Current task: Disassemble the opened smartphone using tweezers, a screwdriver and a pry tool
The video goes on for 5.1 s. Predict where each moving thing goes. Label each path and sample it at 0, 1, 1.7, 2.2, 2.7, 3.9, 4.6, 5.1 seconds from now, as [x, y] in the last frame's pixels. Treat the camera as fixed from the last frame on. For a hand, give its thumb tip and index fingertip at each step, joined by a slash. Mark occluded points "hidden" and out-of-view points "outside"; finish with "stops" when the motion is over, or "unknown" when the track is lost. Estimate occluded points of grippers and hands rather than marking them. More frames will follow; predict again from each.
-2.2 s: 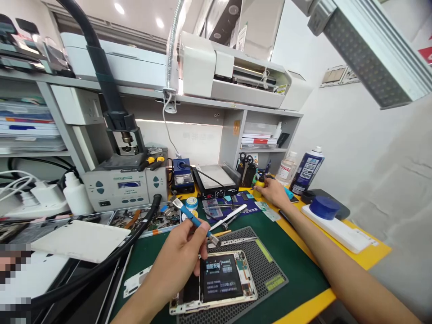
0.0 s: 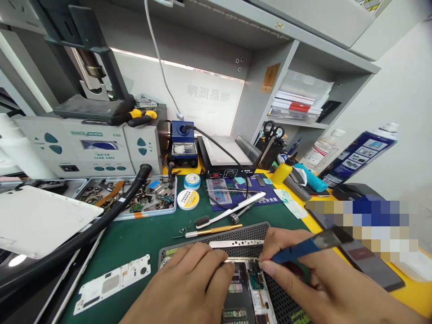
blue-handled metal pry tool: [298, 250] [280, 232] [281, 240] [283, 234] [294, 249] [285, 244] [285, 240] [284, 237]
opened white smartphone: [233, 295] [228, 301] [229, 302] [229, 301] hidden [229, 303] stops
left hand: [227, 297]/[235, 276] [221, 281]/[236, 275] [217, 311]/[232, 275] [219, 309]/[234, 273] unknown
right hand: [265, 269]/[267, 274] [254, 249]/[268, 264] [253, 252]/[268, 266] [257, 249]/[265, 260] [263, 264]/[265, 270] [261, 265]/[263, 271] [261, 264]/[262, 269] [260, 260]/[261, 265]

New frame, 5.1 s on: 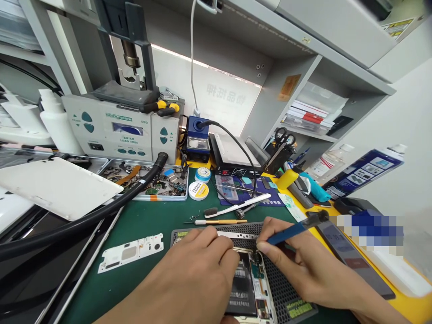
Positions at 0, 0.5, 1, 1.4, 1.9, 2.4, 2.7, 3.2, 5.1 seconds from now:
blue-handled metal pry tool: [289, 233] [291, 238] [292, 213] [298, 207] [301, 243] [278, 265] [255, 206] [248, 204] [286, 223]
opened white smartphone: [234, 285] [235, 286] [234, 284] [228, 289] [177, 305] [212, 311] [217, 305] [218, 302] [197, 276]
silver perforated tweezers: [239, 236] [239, 236] [239, 236] [239, 236] [239, 236] [237, 230] [233, 187] [230, 188] [253, 197]
left hand: [238, 315]/[236, 271] [238, 310]/[238, 269] [230, 276]/[236, 273] outside/[235, 275] outside/[198, 288] outside/[230, 290] outside/[233, 290] outside/[228, 290] [207, 311]/[207, 281]
right hand: [264, 251]/[265, 256] [264, 257]/[264, 260] [267, 223]/[276, 237] [274, 212]/[278, 222] [277, 234]/[263, 232] [268, 236]/[265, 239] [247, 191]/[244, 180] [240, 190]/[236, 180] [261, 218]/[270, 240]

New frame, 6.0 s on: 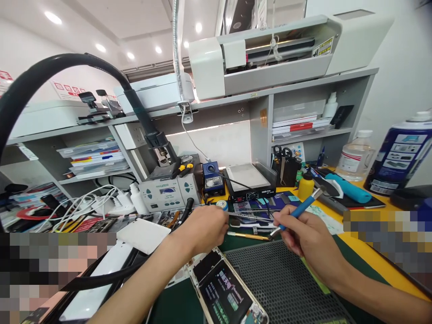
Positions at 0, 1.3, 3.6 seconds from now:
blue-handled metal pry tool: [298, 212] [279, 233] [269, 275]
opened white smartphone: [224, 293] [214, 286] [216, 287]
left hand: [229, 231]/[221, 230] [214, 309]/[232, 285] outside/[235, 290]
right hand: [271, 210]/[281, 228] [255, 236]/[263, 255] [240, 291]/[246, 302]

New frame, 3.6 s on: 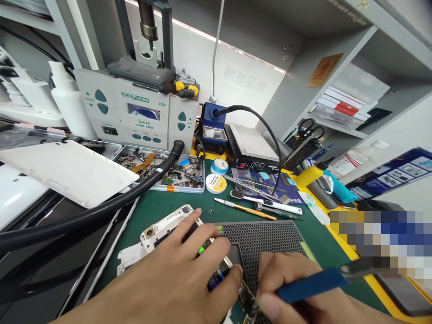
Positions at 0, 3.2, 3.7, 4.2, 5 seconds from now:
blue-handled metal pry tool: [314, 283] [309, 282] [308, 275] [306, 273] [302, 271]
left hand: outside/[231, 274] [229, 313]/[235, 275] [227, 309]/[235, 276] outside/[237, 276] outside/[236, 277]
right hand: [258, 292]/[265, 307] [261, 291]/[266, 309] [258, 282]/[267, 300] unknown

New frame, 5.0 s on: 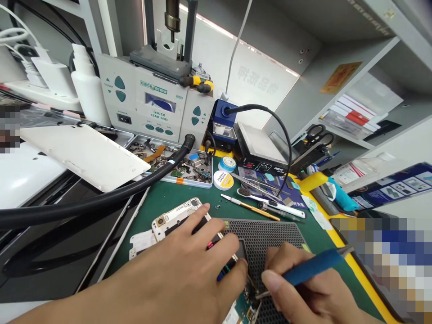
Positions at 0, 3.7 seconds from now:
opened white smartphone: [211, 263] [218, 277]
left hand: [237, 318]/[241, 271] [220, 294]/[214, 296]

